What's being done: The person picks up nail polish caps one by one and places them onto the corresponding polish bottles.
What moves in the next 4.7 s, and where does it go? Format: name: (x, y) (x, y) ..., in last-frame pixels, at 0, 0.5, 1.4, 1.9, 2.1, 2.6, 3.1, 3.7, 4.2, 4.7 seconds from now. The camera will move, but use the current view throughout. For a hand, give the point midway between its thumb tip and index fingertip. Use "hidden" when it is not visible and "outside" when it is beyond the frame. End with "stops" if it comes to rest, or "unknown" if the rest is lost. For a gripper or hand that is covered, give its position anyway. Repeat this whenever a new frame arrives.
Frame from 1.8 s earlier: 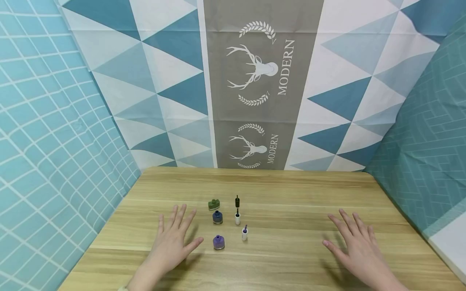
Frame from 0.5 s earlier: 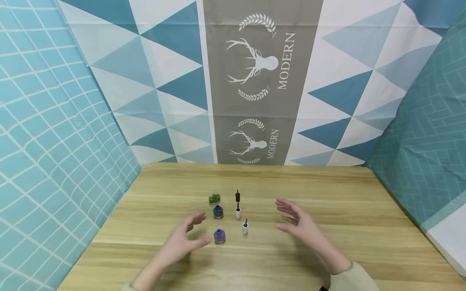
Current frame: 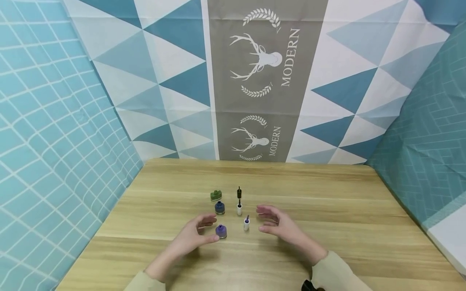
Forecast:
purple nail polish bottle: (221, 232) (221, 232) (222, 232) (222, 233) (223, 232) (224, 229) (227, 224) (231, 213) (240, 209) (250, 209)
white cap with purple brush: (246, 225) (246, 225) (247, 225) (248, 226) (250, 223) (260, 218) (271, 212) (285, 200) (289, 192) (292, 190)
left hand: (212, 228) (219, 229) (219, 236) (219, 237) (220, 237) (221, 235) (224, 229) (229, 218) (238, 213) (249, 213)
right hand: (255, 219) (246, 225) (242, 228) (243, 228) (245, 226) (255, 221) (266, 214) (280, 203) (286, 195) (289, 193)

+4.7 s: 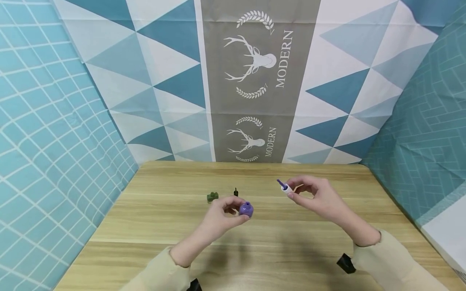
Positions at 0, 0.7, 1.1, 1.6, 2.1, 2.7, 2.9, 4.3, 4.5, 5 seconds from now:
purple nail polish bottle: (246, 210) (257, 215) (258, 216) (259, 217) (259, 218) (258, 219) (258, 219) (260, 221) stops
white cap with purple brush: (288, 190) (285, 192) (286, 199) (283, 207) (282, 207) (283, 206) (282, 207) (280, 211) stops
left hand: (245, 214) (255, 218) (257, 219) (258, 221) (258, 222) (257, 223) (257, 223) (260, 225) stops
right hand: (285, 193) (284, 196) (282, 202) (279, 210) (277, 210) (278, 209) (277, 209) (275, 214) stops

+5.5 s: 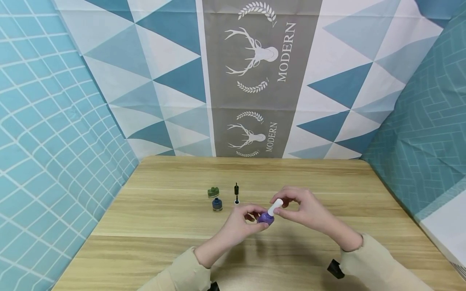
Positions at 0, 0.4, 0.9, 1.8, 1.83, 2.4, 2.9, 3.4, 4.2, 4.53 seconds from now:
white cap with purple brush: (275, 207) (274, 207) (272, 203) (273, 201) (273, 201) (272, 200) stops
right hand: (269, 209) (269, 208) (267, 206) (266, 204) (266, 204) (263, 201) stops

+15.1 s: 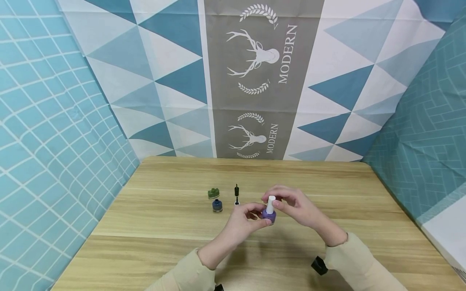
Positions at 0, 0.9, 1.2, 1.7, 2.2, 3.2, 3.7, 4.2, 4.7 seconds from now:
purple nail polish bottle: (269, 217) (269, 217) (269, 216) (268, 215) (275, 205) (299, 186) (301, 185) (300, 186) (302, 190)
white cap with purple brush: (271, 205) (271, 205) (270, 204) (270, 203) (280, 193) (303, 175) (306, 174) (305, 176) (306, 182)
left hand: (268, 218) (268, 218) (268, 218) (267, 218) (256, 208) (214, 202) (214, 207) stops
right hand: (264, 203) (266, 206) (264, 204) (263, 204) (273, 191) (298, 172) (301, 171) (300, 173) (302, 179)

